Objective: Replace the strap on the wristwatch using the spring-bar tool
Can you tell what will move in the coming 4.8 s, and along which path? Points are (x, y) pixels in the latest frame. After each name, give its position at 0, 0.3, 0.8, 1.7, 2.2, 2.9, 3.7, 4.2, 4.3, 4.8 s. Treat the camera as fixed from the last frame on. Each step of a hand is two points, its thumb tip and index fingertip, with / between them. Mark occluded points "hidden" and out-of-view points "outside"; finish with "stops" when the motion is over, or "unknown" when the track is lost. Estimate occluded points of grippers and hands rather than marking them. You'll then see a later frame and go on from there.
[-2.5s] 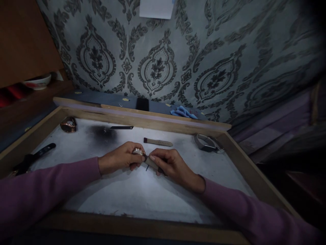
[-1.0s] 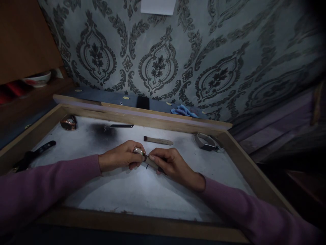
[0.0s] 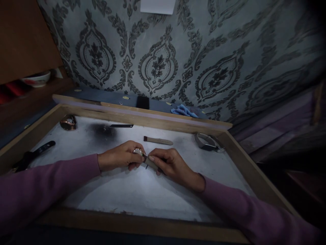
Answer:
metal watch case: (138, 152) (138, 153) (137, 153) (137, 153) (137, 153) (137, 151) (137, 151) (140, 146) (140, 144) (142, 138)
beige strap half with buckle: (154, 165) (154, 164) (154, 165) (154, 166) (154, 165) (153, 163) (154, 160) (155, 157) stops
left hand: (146, 161)/(144, 160) (146, 161)/(144, 160) (146, 161)/(144, 160) (146, 161)/(144, 160) (147, 161)/(143, 160) (145, 159)/(143, 159) (144, 158)/(142, 155) (148, 151)/(141, 150) (148, 149)/(142, 150) (150, 141)/(145, 140)
right hand: (148, 157)/(148, 166) (148, 157)/(148, 166) (148, 158)/(148, 166) (148, 158)/(148, 166) (148, 158)/(147, 166) (150, 157)/(149, 164) (152, 153)/(152, 159) (153, 151)/(153, 158) (153, 150)/(152, 157) (155, 149)/(153, 155)

